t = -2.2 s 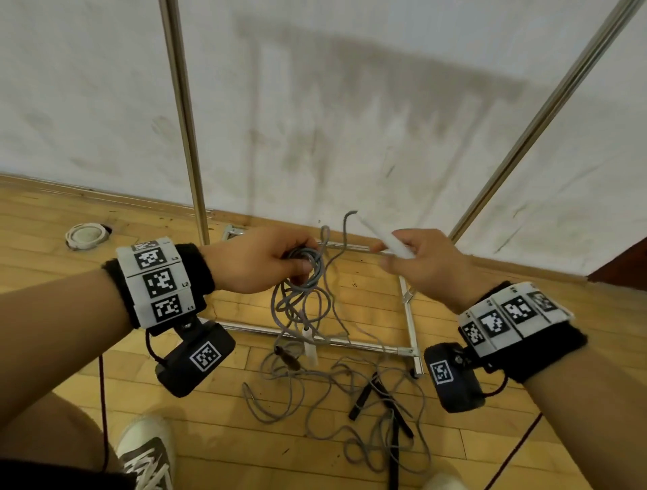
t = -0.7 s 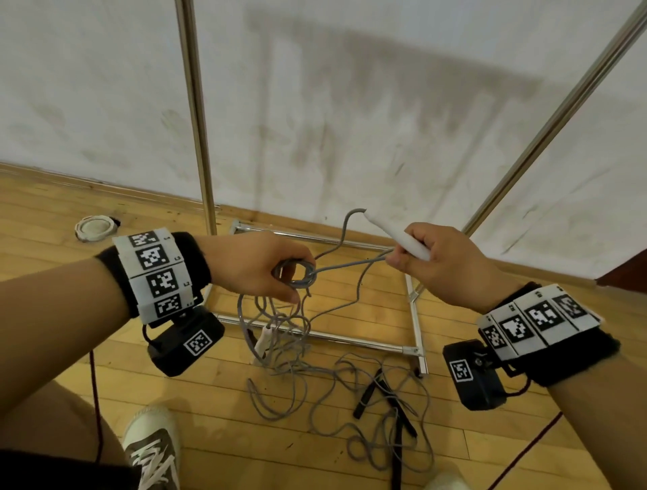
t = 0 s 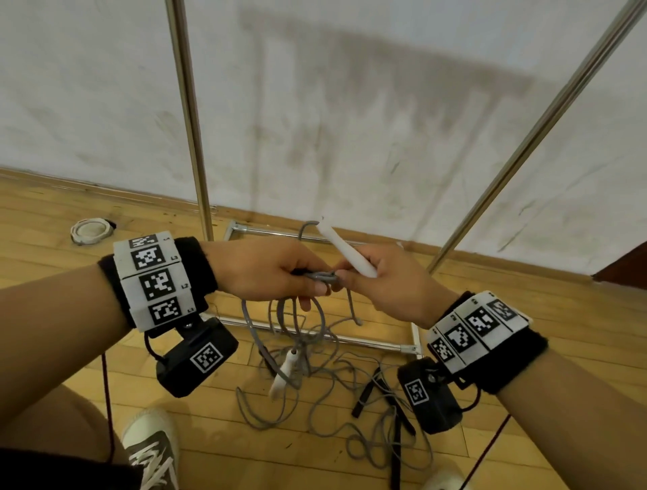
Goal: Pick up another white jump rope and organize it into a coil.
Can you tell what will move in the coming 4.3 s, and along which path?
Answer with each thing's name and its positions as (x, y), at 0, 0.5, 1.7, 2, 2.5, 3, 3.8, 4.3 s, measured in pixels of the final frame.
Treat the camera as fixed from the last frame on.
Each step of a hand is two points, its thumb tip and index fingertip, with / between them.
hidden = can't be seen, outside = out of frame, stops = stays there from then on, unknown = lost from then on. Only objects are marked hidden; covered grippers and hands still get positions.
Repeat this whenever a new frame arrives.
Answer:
white-handled jump rope with tangled grey cord: (315, 283) (316, 258) (330, 263) (325, 257) (338, 274) (332, 265) (366, 273) (340, 262)
left hand: (328, 286)/(331, 294) (300, 261)/(328, 243) (318, 267)/(320, 271) (314, 261)/(302, 254) (341, 255)/(341, 257) (335, 265)/(347, 261) (378, 268)/(370, 262) (350, 256)/(345, 253)
right hand: (334, 272)/(334, 274) (358, 244)/(365, 252) (370, 241)/(381, 254) (363, 245)/(374, 257) (350, 241)/(358, 252) (375, 231)/(389, 245) (384, 216)/(391, 235) (393, 250)/(391, 258)

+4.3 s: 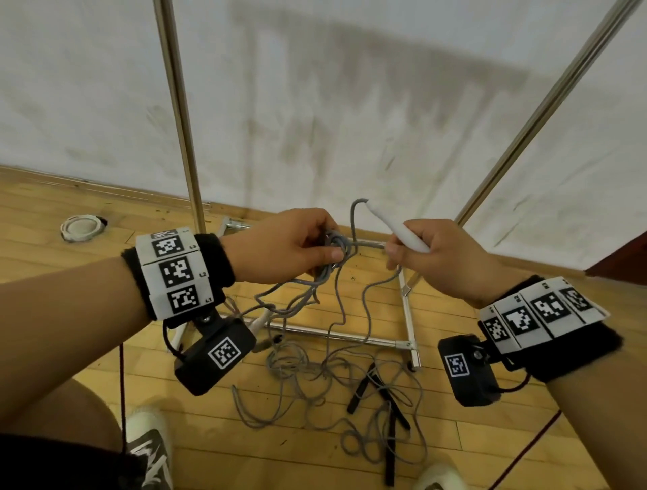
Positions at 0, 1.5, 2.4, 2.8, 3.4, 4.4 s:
white-handled jump rope with tangled grey cord: (332, 259) (338, 253) (325, 269) (336, 244) (340, 253) (341, 254)
left hand: (341, 253)/(337, 249) (337, 266)/(347, 242) (331, 253)/(327, 253) (323, 228)/(318, 234) (331, 251)/(329, 255) (332, 257)/(322, 248)
right hand: (385, 246)/(383, 254) (360, 239)/(368, 252) (344, 253)/(341, 262) (369, 221)/(375, 245) (372, 219)/(366, 223) (364, 228)/(361, 231)

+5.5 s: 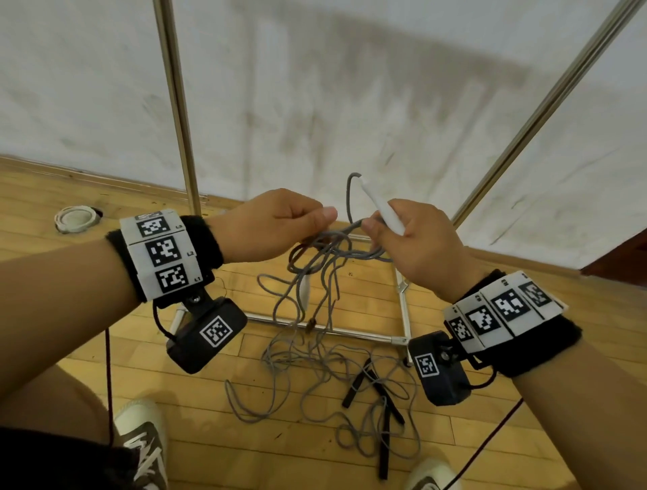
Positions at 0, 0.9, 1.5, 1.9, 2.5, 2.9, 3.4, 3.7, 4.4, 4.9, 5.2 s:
white-handled jump rope with tangled grey cord: (330, 253) (332, 250) (330, 260) (329, 256) (315, 264) (320, 264) (321, 267) (313, 254) (307, 267) (310, 275) (306, 275)
left hand: (343, 213)/(322, 244) (334, 262)/(327, 262) (332, 257)/(301, 262) (328, 254)/(315, 258) (310, 263)/(292, 269) (340, 253)/(310, 260) (322, 256)/(322, 259) (310, 230)/(301, 243) (313, 244)/(281, 265) (319, 256)/(293, 267) (312, 260)/(282, 266)
right hand: (365, 215)/(371, 230) (349, 233)/(357, 233) (368, 281)/(345, 252) (360, 266)/(357, 245) (387, 238)/(382, 235) (343, 236)/(336, 226) (340, 236)/(342, 246) (372, 214)/(381, 228) (403, 207)/(407, 215) (353, 245)/(352, 215) (358, 218)/(369, 233)

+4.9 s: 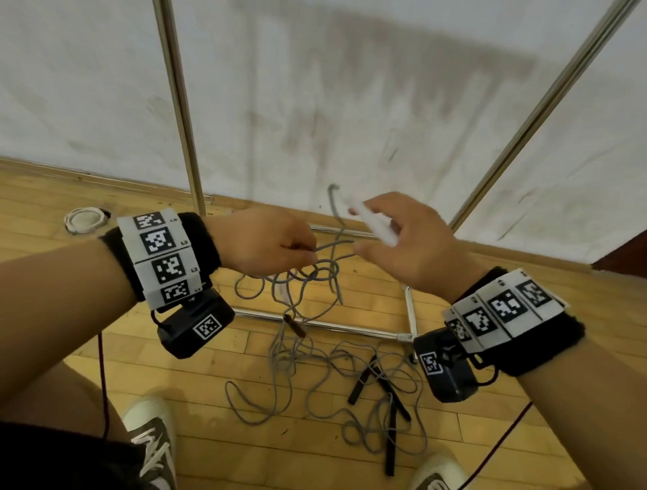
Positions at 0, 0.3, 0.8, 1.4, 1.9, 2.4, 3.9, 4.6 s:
white-handled jump rope with tangled grey cord: (311, 271) (307, 270) (292, 269) (284, 279) (284, 341) (296, 317) (281, 308) (334, 275)
left hand: (320, 251)/(294, 263) (312, 256)/(283, 261) (309, 232)/(291, 246) (265, 255)/(255, 254) (260, 186)/(248, 195) (297, 249)/(303, 206) (329, 229)/(317, 252) (304, 235)/(298, 255)
right hand: (354, 240)/(353, 210) (358, 213)/(370, 227) (350, 235)/(347, 211) (398, 201)/(402, 212) (394, 214)/(396, 223) (354, 203)/(353, 217) (369, 207)/(391, 233) (402, 236)/(400, 229)

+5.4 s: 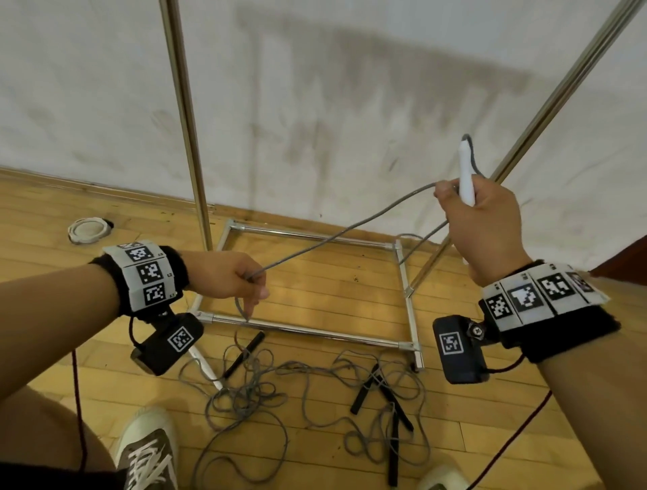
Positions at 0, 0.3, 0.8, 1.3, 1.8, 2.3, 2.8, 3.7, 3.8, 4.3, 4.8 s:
white-handled jump rope with tangled grey cord: (318, 245) (304, 301) (294, 283) (321, 251) (315, 290) (315, 278) (320, 289) (324, 270) (327, 268) (318, 284) (322, 277)
left hand: (270, 294)/(255, 306) (297, 253)/(266, 271) (328, 250)/(292, 267) (276, 286)/(262, 307) (320, 225)/(314, 250) (287, 285)/(280, 301) (306, 263)/(303, 282) (316, 278)/(315, 265) (318, 267)/(314, 271) (317, 247)/(322, 251) (303, 284)/(311, 274)
right hand: (440, 180)/(436, 197) (398, 236)/(395, 222) (333, 235)/(340, 248) (422, 165)/(420, 184) (336, 240)/(333, 238) (377, 173)/(377, 189) (362, 238)/(359, 223) (342, 197)/(334, 213) (347, 187)/(339, 205) (362, 251)/(361, 265) (354, 220)/(356, 231)

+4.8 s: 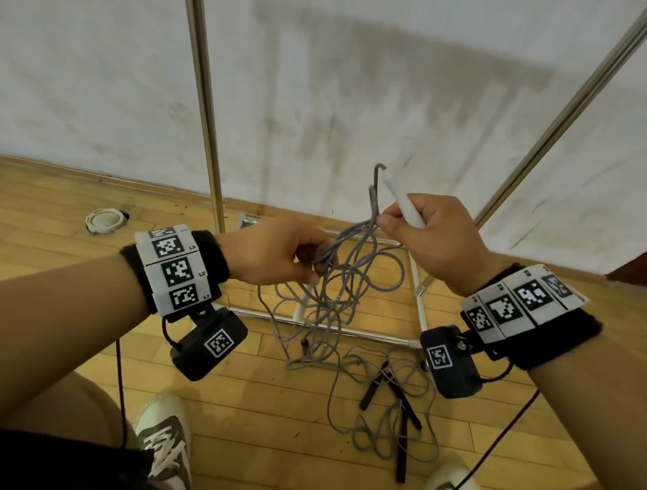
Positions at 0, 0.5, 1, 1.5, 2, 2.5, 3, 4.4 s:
white-handled jump rope with tangled grey cord: (342, 271) (336, 261) (333, 256) (324, 251) (325, 255) (310, 238) (328, 261) (342, 274)
left hand: (323, 277)/(330, 267) (320, 231)/(316, 241) (327, 211)/(329, 231) (317, 222)/(324, 220) (308, 238)/(319, 230) (312, 196)/(305, 207) (323, 242)/(331, 237) (341, 251)/(331, 250)
right hand: (376, 214)/(378, 225) (376, 229)/(383, 227) (373, 227)/(380, 243) (371, 228)/(375, 239) (392, 228)/(398, 237) (380, 230)/(392, 246) (397, 217)/(395, 215) (357, 227)/(363, 239)

